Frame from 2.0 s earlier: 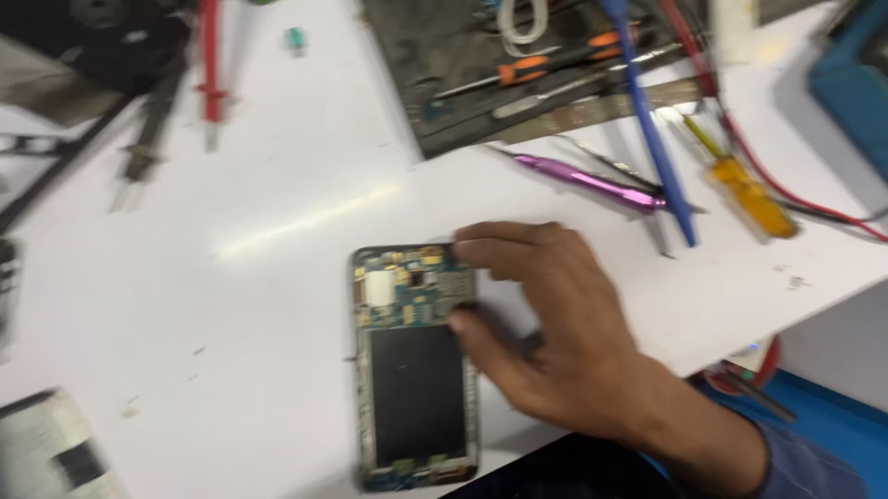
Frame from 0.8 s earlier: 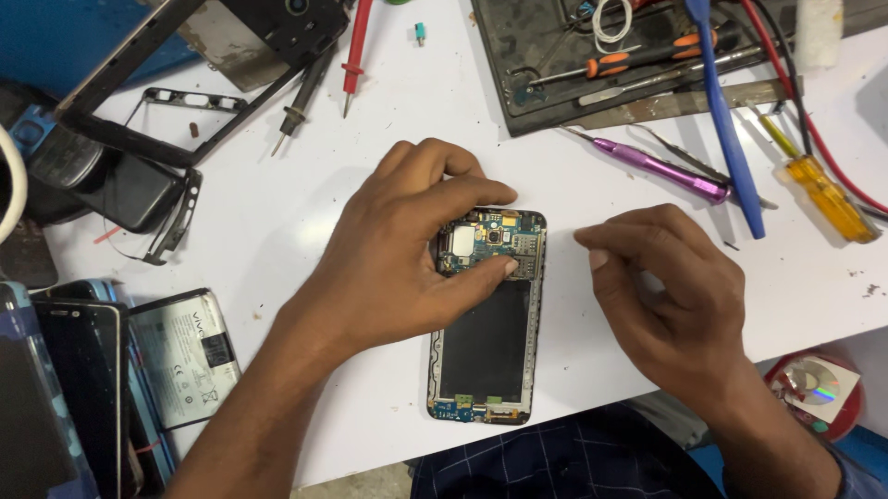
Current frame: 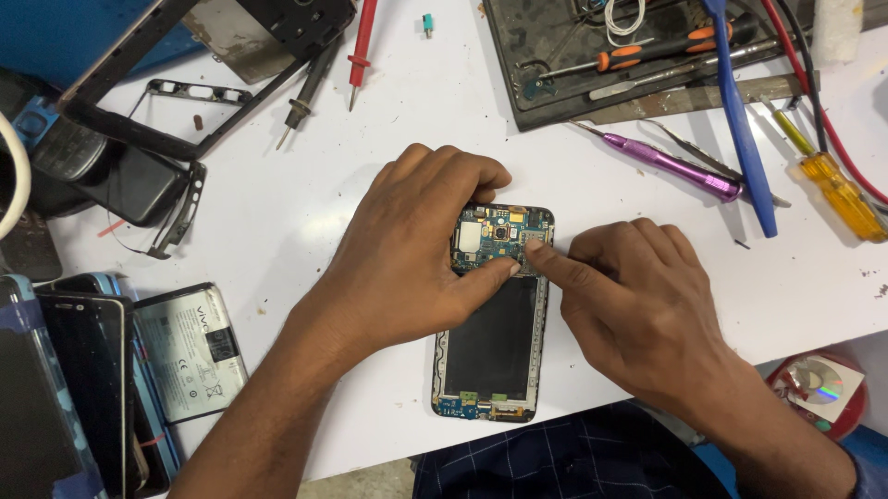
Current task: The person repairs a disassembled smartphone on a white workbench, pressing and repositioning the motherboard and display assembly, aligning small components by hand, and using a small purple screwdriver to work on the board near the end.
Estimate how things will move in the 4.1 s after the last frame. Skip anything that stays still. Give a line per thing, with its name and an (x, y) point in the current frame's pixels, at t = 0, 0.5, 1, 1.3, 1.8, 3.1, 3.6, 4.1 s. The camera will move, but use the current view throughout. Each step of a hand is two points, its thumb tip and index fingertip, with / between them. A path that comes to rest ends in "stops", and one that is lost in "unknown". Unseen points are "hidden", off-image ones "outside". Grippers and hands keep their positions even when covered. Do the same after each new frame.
disassembled smartphone with exposed motherboard: (494, 313) (502, 337) (494, 333) (500, 332) (499, 335) (436, 254) (426, 261) (421, 280)
left hand: (504, 270)/(497, 191) (494, 287)/(499, 211) (484, 300)/(499, 217) (481, 292)/(500, 214) (480, 295)/(497, 214) (462, 252)/(473, 191) (450, 268)/(459, 204) (437, 281)/(449, 230)
right hand: (576, 287)/(537, 249) (591, 302)/(553, 266) (576, 298)/(535, 271) (577, 300)/(536, 268) (572, 301)/(523, 274) (579, 298)/(553, 256) (533, 325)/(490, 294) (524, 332)/(477, 310)

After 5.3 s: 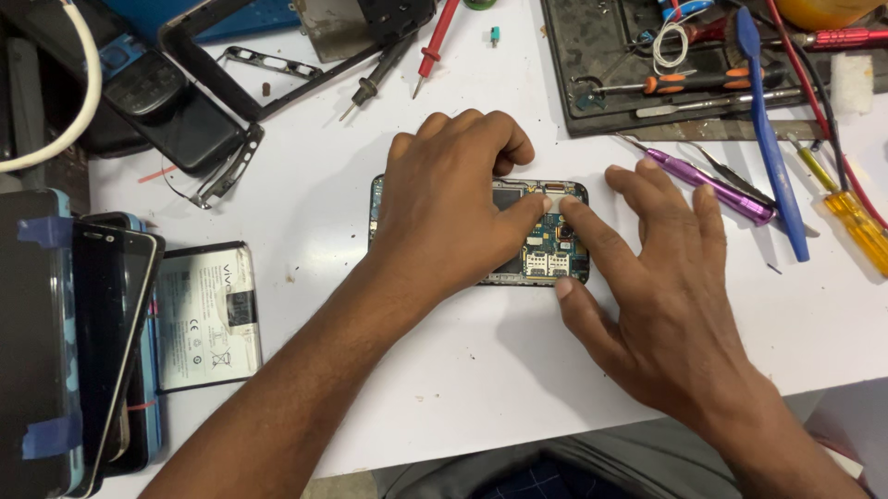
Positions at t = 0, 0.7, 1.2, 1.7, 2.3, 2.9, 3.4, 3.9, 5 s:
disassembled smartphone with exposed motherboard: (480, 231) (486, 231) (494, 224) (488, 232) (488, 220) (487, 216) (494, 219) (496, 227) (509, 244)
left hand: (540, 206)/(521, 170) (535, 204)/(556, 185) (549, 212)/(568, 170) (530, 299)/(524, 190) (531, 287)/(525, 181) (532, 283)/(527, 178) (523, 183)/(519, 175) (516, 177)/(516, 171) (511, 195)/(512, 180)
right hand: (569, 290)/(573, 209) (592, 282)/(590, 208) (609, 272)/(610, 210) (584, 182)/(579, 164) (569, 185)/(578, 180) (566, 186)/(578, 180) (569, 179)/(573, 173) (567, 187)/(572, 163) (574, 185)/(570, 158)

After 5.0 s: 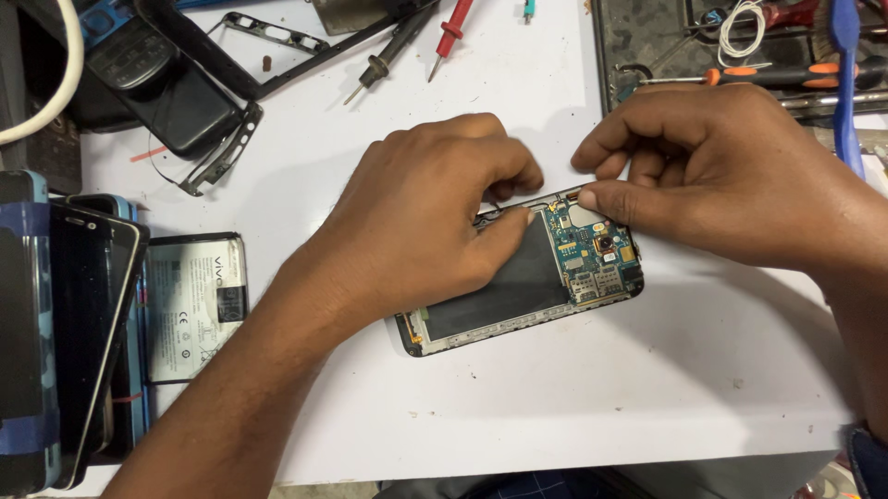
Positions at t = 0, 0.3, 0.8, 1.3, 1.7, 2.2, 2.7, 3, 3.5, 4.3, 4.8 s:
left hand: (520, 216)/(523, 197) (516, 220)/(542, 209) (528, 214)/(523, 212) (528, 202)/(515, 198) (519, 209)/(525, 206) (524, 219)/(529, 215) (530, 220)/(528, 215) (531, 220)/(531, 217) (532, 224)/(527, 219) (532, 220)/(537, 223) (526, 219)/(535, 225)
right hand: (598, 205)/(596, 170) (598, 204)/(596, 172) (598, 204)/(598, 171) (595, 204)/(596, 169) (596, 206)/(598, 172) (598, 206)/(598, 170) (595, 202)/(596, 166) (586, 207)/(593, 168) (582, 212)/(592, 166) stops

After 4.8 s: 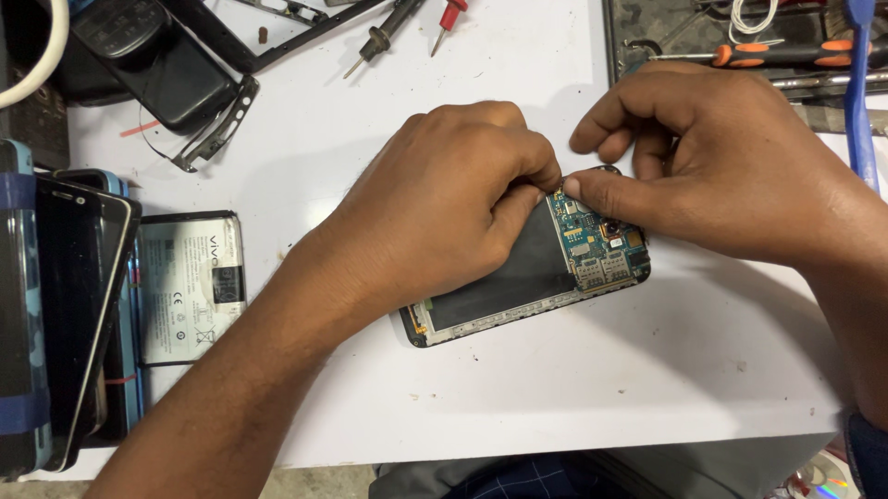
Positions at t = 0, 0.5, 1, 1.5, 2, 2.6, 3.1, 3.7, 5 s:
left hand: (530, 191)/(539, 198) (531, 196)/(537, 200) (528, 198)/(534, 204) (519, 195)/(532, 204) (521, 206)/(536, 213) (514, 193)/(524, 198) (512, 187)/(520, 204) (512, 188)/(523, 202) (505, 188)/(515, 207)
right hand: (588, 193)/(598, 142) (585, 189)/(598, 140) (579, 200)/(593, 143) (586, 204)/(606, 155) (586, 212)/(606, 157) (578, 184)/(594, 140) (573, 185)/(574, 150) (567, 194)/(572, 159) (569, 192)/(570, 163)

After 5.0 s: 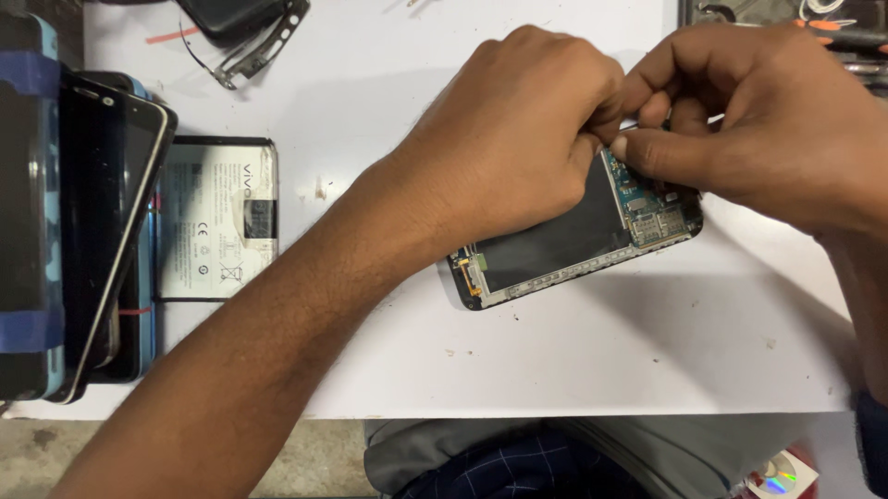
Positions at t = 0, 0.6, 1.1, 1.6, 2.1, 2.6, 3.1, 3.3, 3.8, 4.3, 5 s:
left hand: (574, 128)/(583, 148) (586, 135)/(592, 137) (582, 132)/(590, 137) (582, 139)/(587, 139) (584, 125)/(582, 137) (585, 125)/(607, 123) (602, 129)/(607, 133) (590, 131)/(602, 133) (597, 133)/(604, 141) (584, 140)/(585, 144) (572, 138)/(572, 145)
right hand: (628, 145)/(631, 115) (638, 148)/(638, 118) (640, 142)/(641, 117) (644, 139)/(641, 115) (672, 97)/(669, 87) (694, 61)/(696, 59) (655, 135)/(664, 95) (658, 195)/(663, 103) (665, 244)/(647, 112) (662, 244)/(642, 111) (659, 238)/(642, 108)

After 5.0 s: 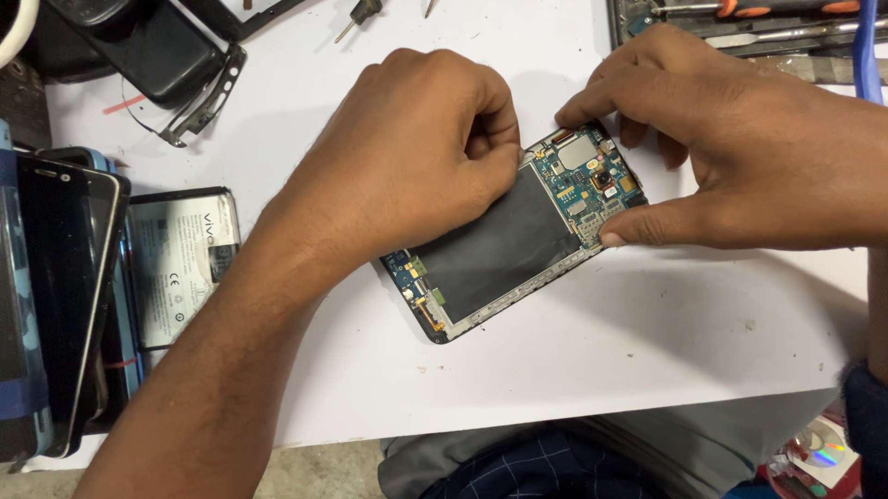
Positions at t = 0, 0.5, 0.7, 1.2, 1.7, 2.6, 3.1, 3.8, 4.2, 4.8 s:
left hand: (495, 156)/(498, 161) (506, 171)/(521, 153) (495, 172)/(503, 171) (505, 150)/(507, 142) (510, 154)/(505, 160) (520, 155)/(511, 164) stops
right hand: (606, 237)/(572, 112) (606, 239)/(569, 115) (605, 238)/(569, 113) (602, 238)/(569, 113) (603, 239)/(568, 112) (604, 242)/(569, 116) (604, 242)/(569, 116) (605, 240)/(566, 115) (608, 239)/(566, 118) (563, 157)/(570, 106)

